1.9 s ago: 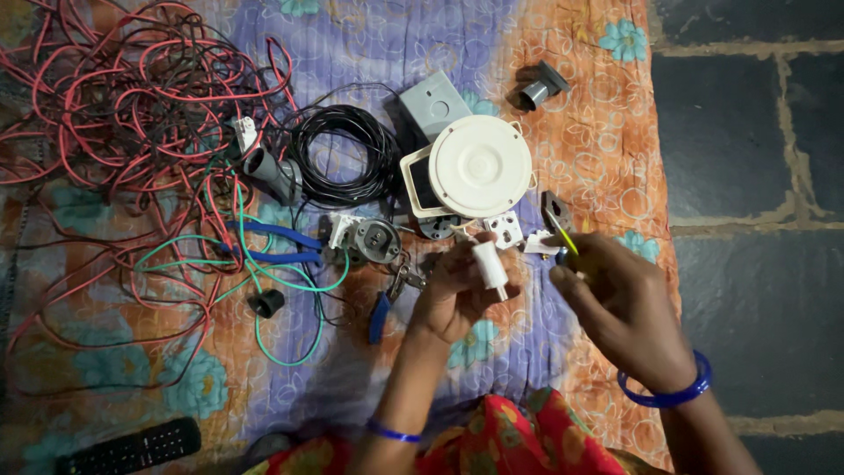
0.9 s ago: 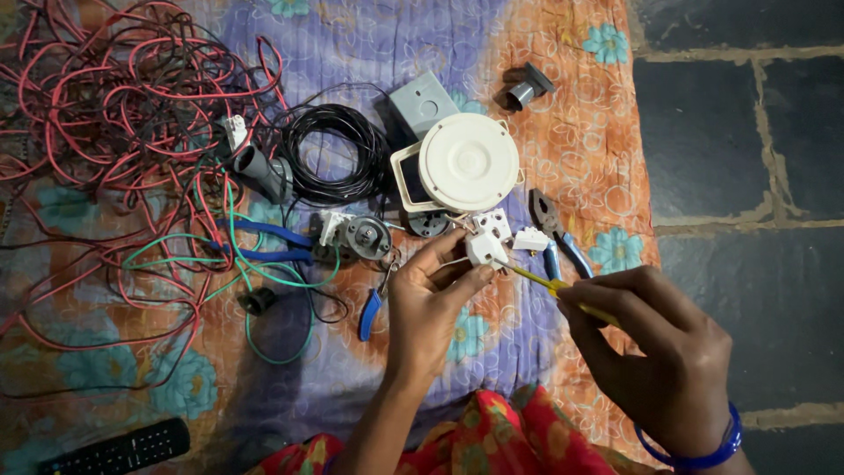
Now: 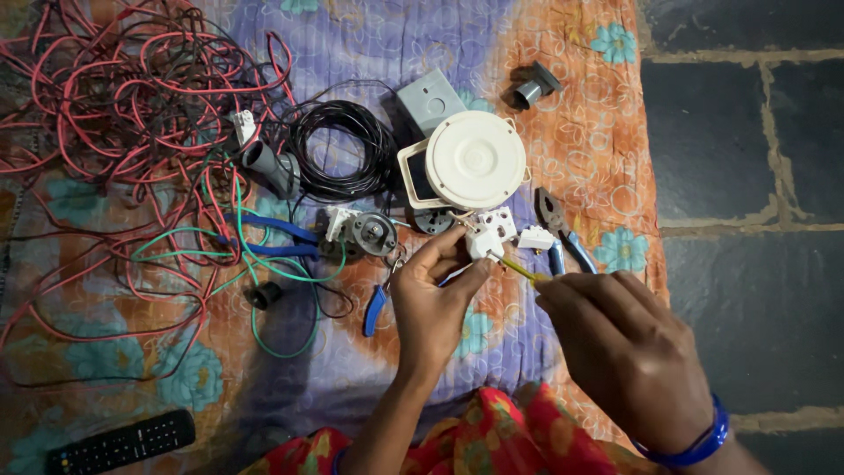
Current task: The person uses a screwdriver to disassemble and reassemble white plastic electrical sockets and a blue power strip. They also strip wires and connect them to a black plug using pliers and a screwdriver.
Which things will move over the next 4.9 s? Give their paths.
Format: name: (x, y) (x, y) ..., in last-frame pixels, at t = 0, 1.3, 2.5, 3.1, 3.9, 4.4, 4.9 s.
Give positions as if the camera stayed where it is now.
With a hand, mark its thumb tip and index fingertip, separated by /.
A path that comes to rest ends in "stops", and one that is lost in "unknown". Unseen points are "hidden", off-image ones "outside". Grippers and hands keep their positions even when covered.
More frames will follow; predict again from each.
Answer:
white two-pin plug: (484, 244) (471, 240) (464, 235) stops
yellow screwdriver: (537, 278) (518, 271) (514, 268) (512, 270) (502, 262) (490, 259) (500, 259)
left hand: (488, 263)/(468, 228) (476, 261)/(456, 222) (467, 256)/(452, 218) (469, 258)/(452, 217) (461, 251)/(446, 211) (461, 249)/(450, 214) (460, 244)/(453, 214)
right hand: (553, 310)/(546, 291) (518, 297)/(540, 277) (537, 283)/(535, 260) (527, 283)/(535, 272) (501, 275)/(526, 276) (515, 285)/(515, 259) (503, 274)/(514, 268)

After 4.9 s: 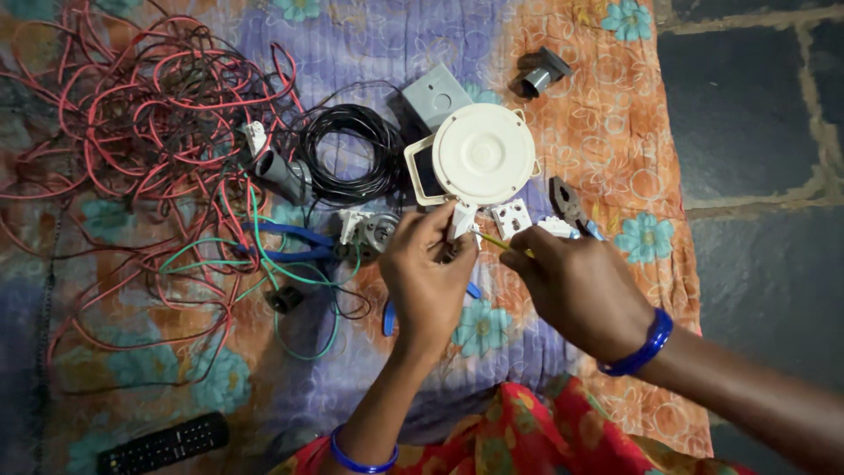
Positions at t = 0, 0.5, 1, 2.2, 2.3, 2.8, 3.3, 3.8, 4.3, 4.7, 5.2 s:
white two-pin plug: (462, 220) (451, 226) (451, 254) (495, 251) (497, 250) (498, 254) (498, 256) (493, 250) (489, 241) (484, 240) (476, 244)
yellow screwdriver: (505, 245) (527, 236) (548, 227) (586, 269) (592, 292) (549, 287) (546, 289) (528, 281) (523, 272) (529, 276) (549, 281)
left hand: (465, 233)/(454, 203) (458, 242)/(448, 211) (439, 262)/(465, 229) (488, 266)/(488, 240) (491, 267)/(486, 236) (497, 272)/(490, 240) (496, 276)/(482, 243) (494, 272)/(480, 238) (486, 263)/(477, 229) (480, 261)/(473, 226) (471, 255)/(471, 227)
right hand: (508, 260)/(520, 254) (527, 245)/(527, 239) (559, 242)/(557, 261) (582, 292)/(577, 251) (582, 308)/(577, 266) (575, 322)/(560, 291) (566, 322)/(551, 293) (570, 325)/(542, 290) (547, 308)/(536, 281) (537, 295)/(536, 277) (558, 301)/(551, 270)

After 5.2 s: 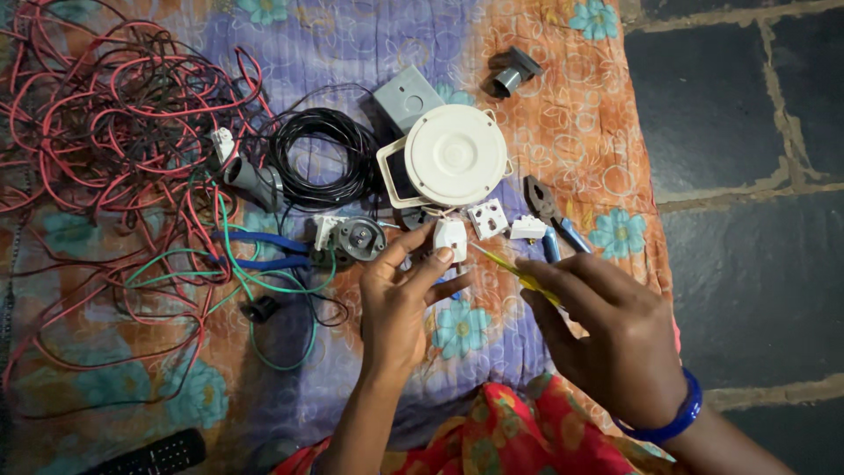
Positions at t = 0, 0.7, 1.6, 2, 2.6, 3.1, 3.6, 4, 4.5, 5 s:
white two-pin plug: (450, 240) (457, 240) (456, 235) (455, 232) (378, 223) (358, 226) (587, 91) (708, 86) (664, 137) (664, 137)
yellow screwdriver: (521, 274) (500, 275) (491, 268) (491, 264) (499, 181) (445, 187) (654, 159) (662, 168) (643, 149) (634, 150)
white and blue extension reel: (454, 156) (454, 156) (454, 156) (454, 156) (454, 156) (453, 144) (588, 161) (600, 166) (583, 157) (589, 155)
left hand: (445, 251)/(444, 224) (452, 257)/(448, 223) (453, 263)/(442, 222) (447, 259)/(444, 218) (367, 228)/(367, 190) (381, 229)/(358, 202) (583, 112)/(579, 83) (579, 120)/(581, 113) (521, 166)/(527, 156) (535, 224)/(556, 193)
right hand: (530, 295)/(522, 264) (523, 301)/(510, 275) (500, 291)/(502, 275) (497, 278)/(503, 268) (486, 217)/(499, 177) (453, 195)/(457, 150) (611, 159)/(619, 137) (635, 167)/(626, 159) (615, 154)/(630, 150) (637, 156)/(631, 140)

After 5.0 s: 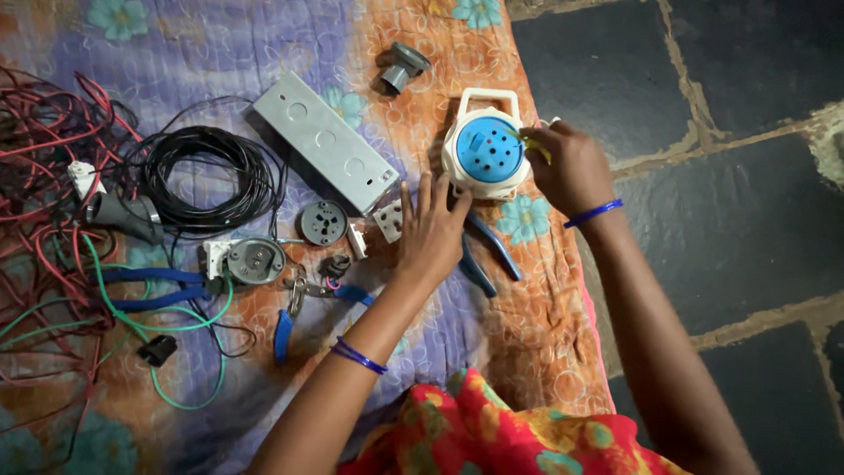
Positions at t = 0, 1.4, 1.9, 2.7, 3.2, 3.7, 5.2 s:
yellow screwdriver: (530, 142) (504, 151) (507, 164) (515, 157) (504, 164) (525, 157) (508, 153)
left hand: (450, 224)/(465, 190) (459, 233)/(469, 190) (454, 234)/(467, 187) (403, 280)/(402, 255) (462, 232)/(470, 201) (460, 235)/(469, 198) (470, 242)/(468, 212)
right hand: (533, 148)/(526, 133) (511, 163)/(507, 150) (507, 172)/(503, 155) (512, 163)/(510, 148) (506, 173)/(503, 158) (520, 162)/(521, 148) (507, 158)/(505, 150)

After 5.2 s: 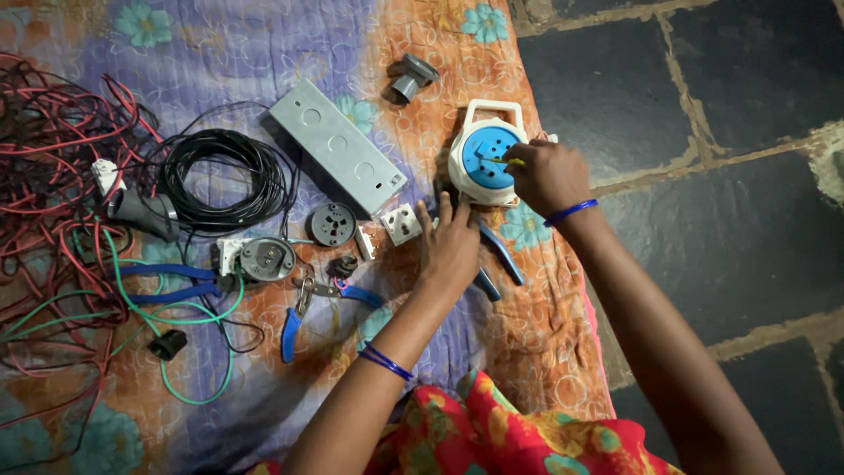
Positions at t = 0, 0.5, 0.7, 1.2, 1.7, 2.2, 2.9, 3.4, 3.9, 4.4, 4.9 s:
yellow screwdriver: (510, 161) (512, 162) (517, 154) (507, 169) (507, 172) (482, 177) (294, 180) (261, 214) (332, 223) (279, 251) (334, 229)
round gray bulb holder housing: (266, 259) (266, 259) (266, 259) (266, 259) (266, 259) (266, 259) (266, 259) (284, 244) (324, 227) (284, 242) (199, 226)
white plastic switch module: (229, 253) (229, 253) (229, 253) (229, 253) (229, 253) (229, 253) (229, 253) (229, 253) (242, 248) (255, 243) (234, 242)
left hand: (472, 249)/(471, 219) (464, 247)/(467, 225) (463, 250)/(466, 239) (469, 255)/(470, 216) (241, 212)/(238, 180) (142, 208)/(139, 187) (9, 267)/(14, 245) (196, 244)/(194, 236) (266, 213)/(271, 204) (262, 198)/(288, 216) (196, 203)/(211, 202)
right hand: (509, 166)/(507, 159) (510, 168)/(510, 159) (515, 158)/(514, 149) (506, 170)/(507, 160) (505, 168)/(506, 154) (495, 169)/(491, 158) (390, 146)/(395, 114) (302, 210)/(320, 205) (351, 226)/(350, 218) (313, 242)/(319, 213) (373, 232)/(388, 230)

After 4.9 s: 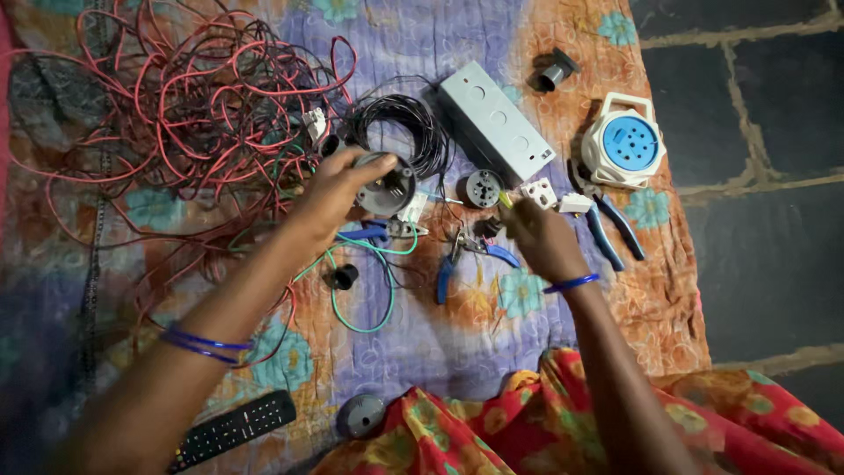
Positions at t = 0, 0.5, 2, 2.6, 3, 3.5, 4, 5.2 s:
yellow screwdriver: (505, 199) (467, 308) (471, 313) (471, 313) (497, 220) (436, 214) (435, 216) (426, 235)
round gray bulb holder housing: (385, 186) (367, 209) (449, 255) (447, 255) (421, 260) stops
black plug piece with red wire: (488, 228) (488, 228) (411, 229) (370, 194) (360, 192) (368, 200) (367, 199) (383, 197)
left hand: (383, 166)/(382, 169) (356, 187)/(356, 175) (423, 241)/(417, 210) (364, 204)/(361, 181) (343, 196)/(360, 181) (345, 201)/(363, 181) (346, 203)/(363, 181) (368, 200)/(389, 188)
right hand: (504, 215)/(511, 217) (466, 279)/(484, 281) (460, 228)/(450, 234) (459, 297)/(471, 282) (504, 227)/(511, 215) (443, 218)/(457, 211) (446, 219)/(457, 216) (433, 246)/(441, 230)

